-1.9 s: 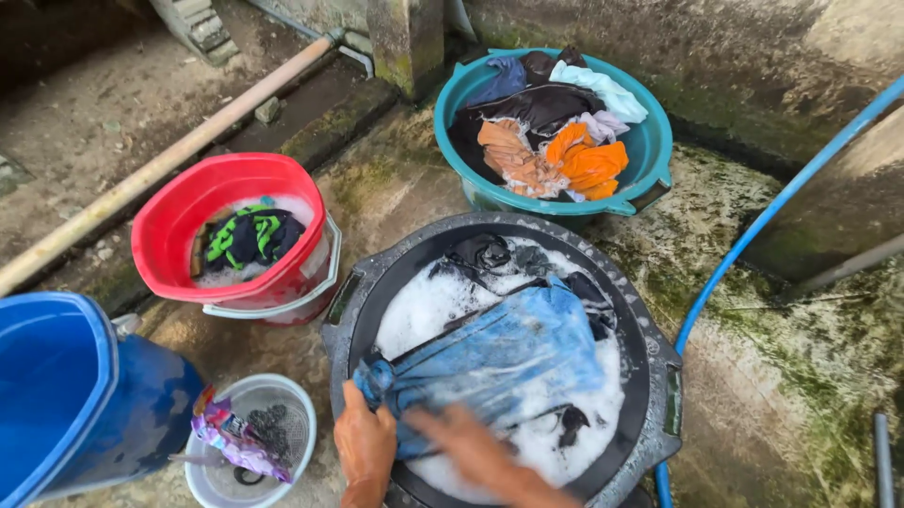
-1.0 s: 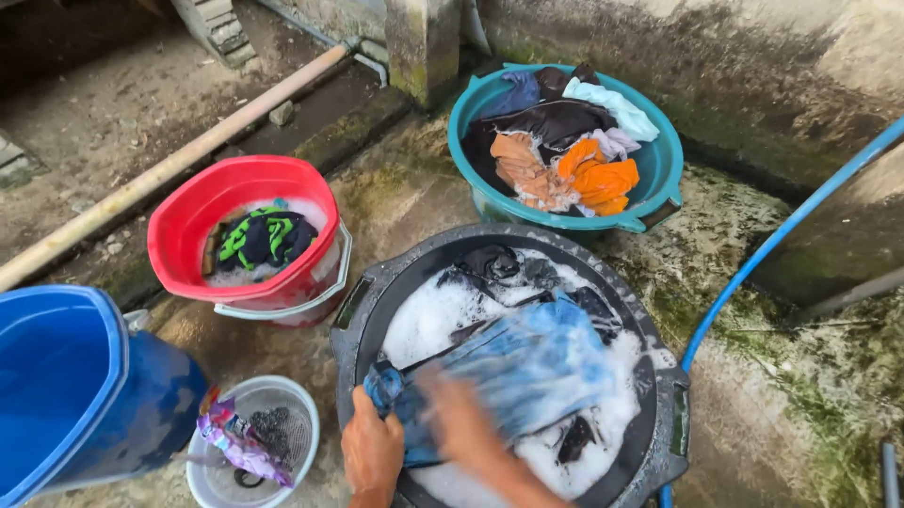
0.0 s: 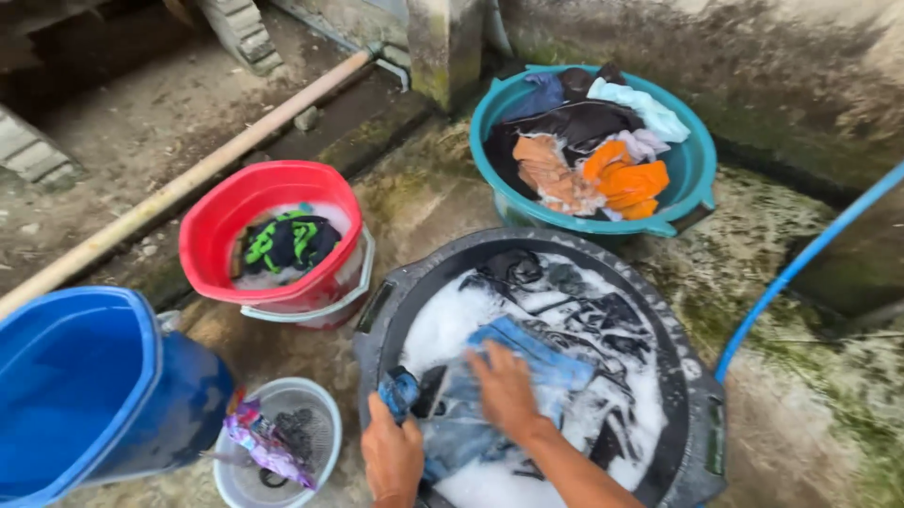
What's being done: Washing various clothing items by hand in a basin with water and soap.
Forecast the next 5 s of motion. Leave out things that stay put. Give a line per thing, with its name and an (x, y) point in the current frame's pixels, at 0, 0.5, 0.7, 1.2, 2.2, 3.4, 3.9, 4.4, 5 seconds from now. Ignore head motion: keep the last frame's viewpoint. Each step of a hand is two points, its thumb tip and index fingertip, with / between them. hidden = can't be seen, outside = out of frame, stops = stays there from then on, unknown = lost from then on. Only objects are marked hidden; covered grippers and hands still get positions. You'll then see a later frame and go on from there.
blue garment: (487, 395) (481, 406) (495, 396) (506, 398) (512, 389) (482, 395) (497, 386) (501, 388) (513, 379)
black scrub brush: (431, 389) (431, 389) (431, 389) (431, 389) (459, 403) hidden hidden hidden (454, 403)
left hand: (406, 420)/(380, 398) (403, 421)/(386, 400) (402, 420)/(386, 401) (399, 418)/(379, 399) (411, 407)/(390, 394) (381, 385)/(361, 392) (398, 382)/(373, 381) (393, 393)/(374, 380) (424, 383)/(398, 360)
right hand: (486, 391)/(469, 360) (521, 368)/(523, 356) (569, 347)/(568, 337) (572, 360)/(568, 346) (479, 430)/(469, 382) (500, 378)/(504, 344) (491, 370)/(497, 339) (499, 378)/(504, 347) (460, 421)/(448, 386)

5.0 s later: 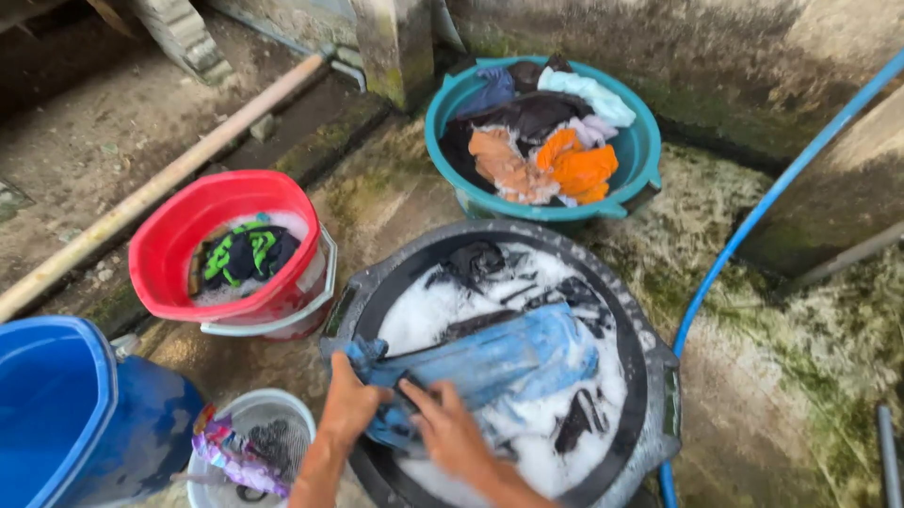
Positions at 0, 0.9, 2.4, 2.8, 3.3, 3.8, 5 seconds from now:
blue garment: (480, 364) (477, 366) (443, 384) (441, 400) (461, 353) (422, 365) (487, 379)
black scrub brush: (415, 391) (416, 375) (560, 340) (457, 374) (543, 376) (540, 345) hidden
left hand: (393, 377)/(366, 357) (362, 352)/(347, 341) (330, 360)/(319, 362) (344, 361)/(335, 355) (427, 283)/(425, 258) (432, 347)/(455, 302) (409, 472)/(421, 471)
right hand: (432, 410)/(418, 378) (411, 384)/(434, 346) (539, 356)/(540, 331) (436, 374)/(437, 369) (549, 346)/(542, 351) (531, 319)/(535, 314) (502, 394)/(499, 393)

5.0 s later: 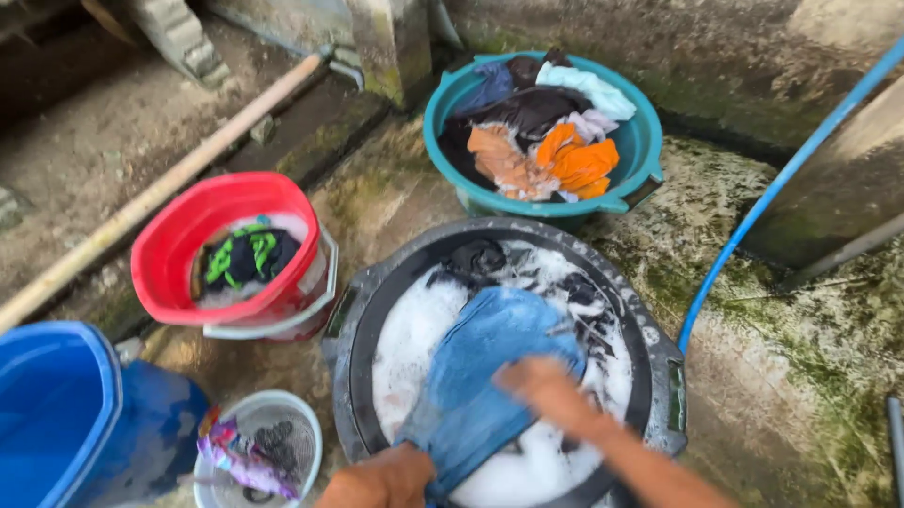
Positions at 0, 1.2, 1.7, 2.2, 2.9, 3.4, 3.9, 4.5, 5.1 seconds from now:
blue garment: (487, 374) (513, 379) (505, 391) (514, 370) (509, 374) (515, 387) (514, 363) (496, 371) (495, 381)
black scrub brush: hidden hidden hidden hidden (497, 383) (524, 361) (447, 389) hidden hidden
left hand: (409, 469)/(422, 467) (458, 501)/(467, 496) (453, 493)/(458, 494) (445, 489)/(446, 494) (449, 463)/(448, 451) (437, 438)/(429, 425) (418, 402)/(424, 403) (418, 419)/(409, 415) (419, 399)/(412, 402)
right hand: (502, 389)/(499, 387) (498, 362)/(497, 367) (485, 364)/(481, 357) (480, 388)/(483, 392) (498, 401)/(493, 363) (522, 368)/(523, 349) (459, 400)/(449, 371) (490, 360)/(501, 361) (515, 345)/(517, 324)

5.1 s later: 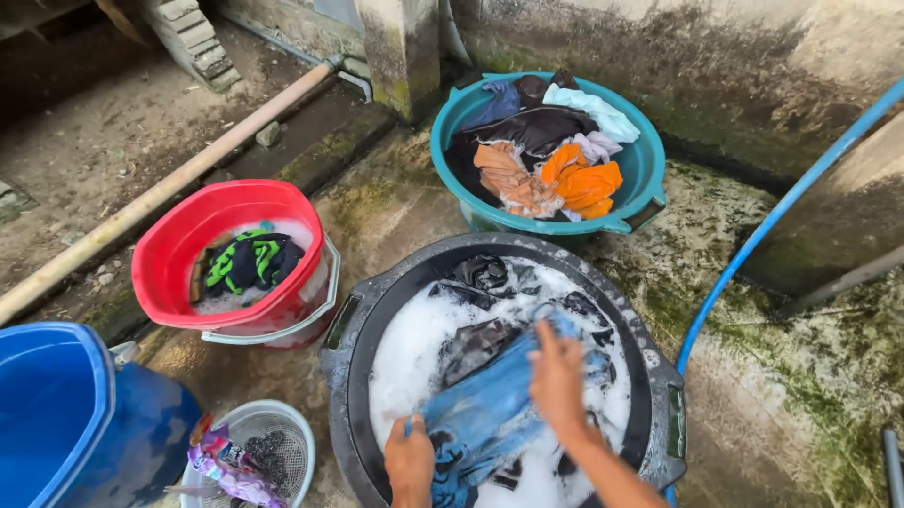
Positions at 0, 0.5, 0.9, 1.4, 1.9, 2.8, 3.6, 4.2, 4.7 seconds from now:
blue garment: (494, 395) (484, 397) (497, 404) (490, 404) (496, 391) (485, 374) (463, 374) (450, 366) (450, 371)
left hand: (417, 412)/(410, 414) (408, 403)/(410, 404) (403, 411)/(395, 414) (402, 404)/(402, 404) (407, 419)/(408, 420) (407, 387)/(410, 385) (363, 347)/(366, 350) (344, 346)/(351, 347) (347, 349)/(358, 350)
right hand: (517, 360)/(518, 339) (510, 366)/(518, 340) (528, 381)/(522, 362) (533, 393)/(519, 349) (512, 354)/(521, 354) (542, 334)/(543, 325) (499, 393)/(485, 374) (537, 372)/(537, 343) (549, 365)/(548, 340)

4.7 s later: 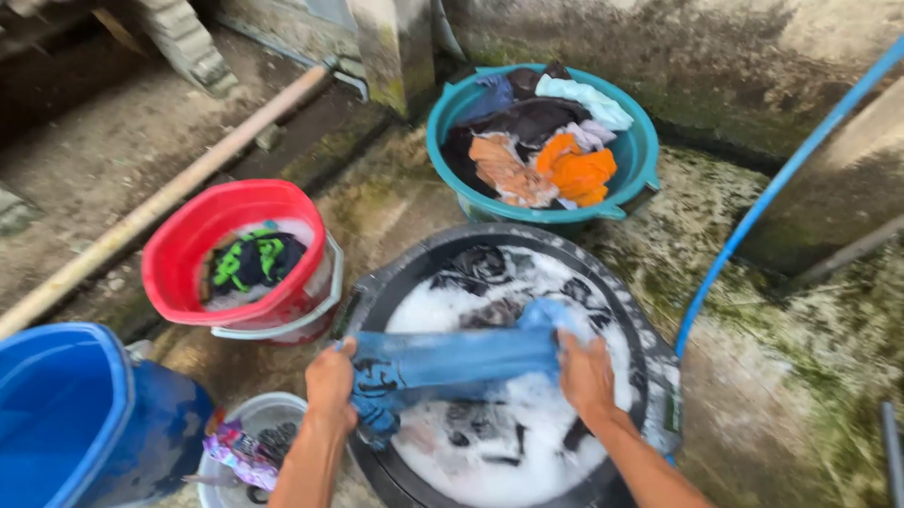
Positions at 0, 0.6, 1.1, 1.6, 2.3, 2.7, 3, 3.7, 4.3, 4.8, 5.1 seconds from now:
blue garment: (455, 360) (466, 370) (474, 388) (466, 374) (489, 364) (485, 354) (496, 366) (490, 298) (535, 395) (501, 355) (503, 369)
left hand: (354, 341)/(365, 341) (403, 320)/(419, 327) (503, 336)/(511, 337) (467, 321)/(463, 328) (435, 347)/(424, 330) (433, 368)/(419, 346) (438, 376)/(419, 355) (451, 290)/(482, 335) (494, 348)/(534, 353) (512, 408)/(498, 400) (502, 413)/(492, 395)
right hand: (551, 351)/(549, 327) (567, 362)/(562, 332) (533, 379)/(519, 324) (508, 465)/(482, 420) (527, 389)/(521, 379) (497, 383)/(486, 365) (490, 399)/(473, 379) (513, 308)/(486, 285) (529, 423)/(561, 348) (492, 338)/(501, 334) (497, 346)/(506, 338)

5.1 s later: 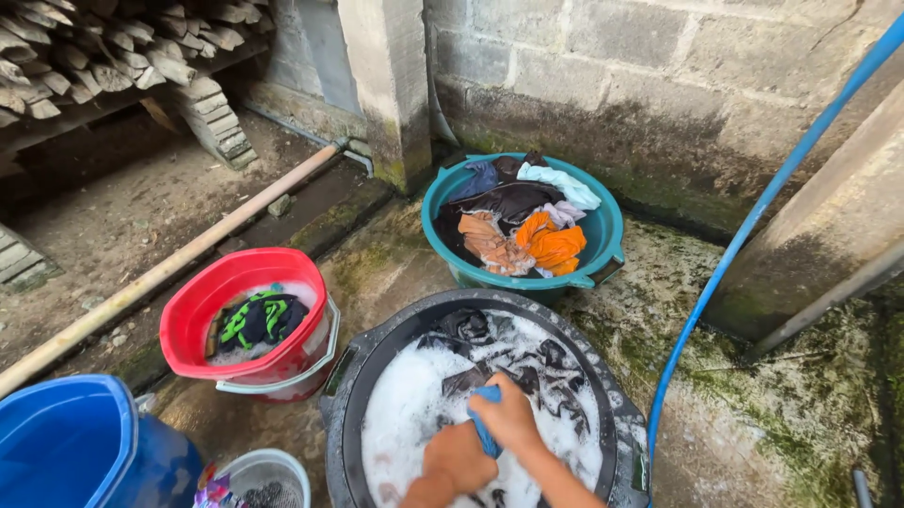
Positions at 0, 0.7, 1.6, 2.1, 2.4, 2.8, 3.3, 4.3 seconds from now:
blue garment: (484, 421) (490, 438) (499, 221) stops
dark gray garment: (473, 381) (473, 381) (473, 381) (482, 380) (472, 398) (489, 412) (514, 360) (458, 387)
left hand: (481, 461)/(473, 444) (486, 466)/(477, 464) (433, 371)/(426, 349) (416, 385)/(410, 365) (404, 409)/(404, 385) (480, 458)/(462, 382) (499, 395)/(503, 356) (426, 341)/(441, 338)
right hand: (476, 396)/(486, 389) (487, 400)/(490, 416) (495, 286)/(493, 285) (476, 414)/(469, 375) (482, 424)/(491, 410) (503, 367)/(513, 347) (575, 267)/(587, 223) (510, 315)/(517, 316)

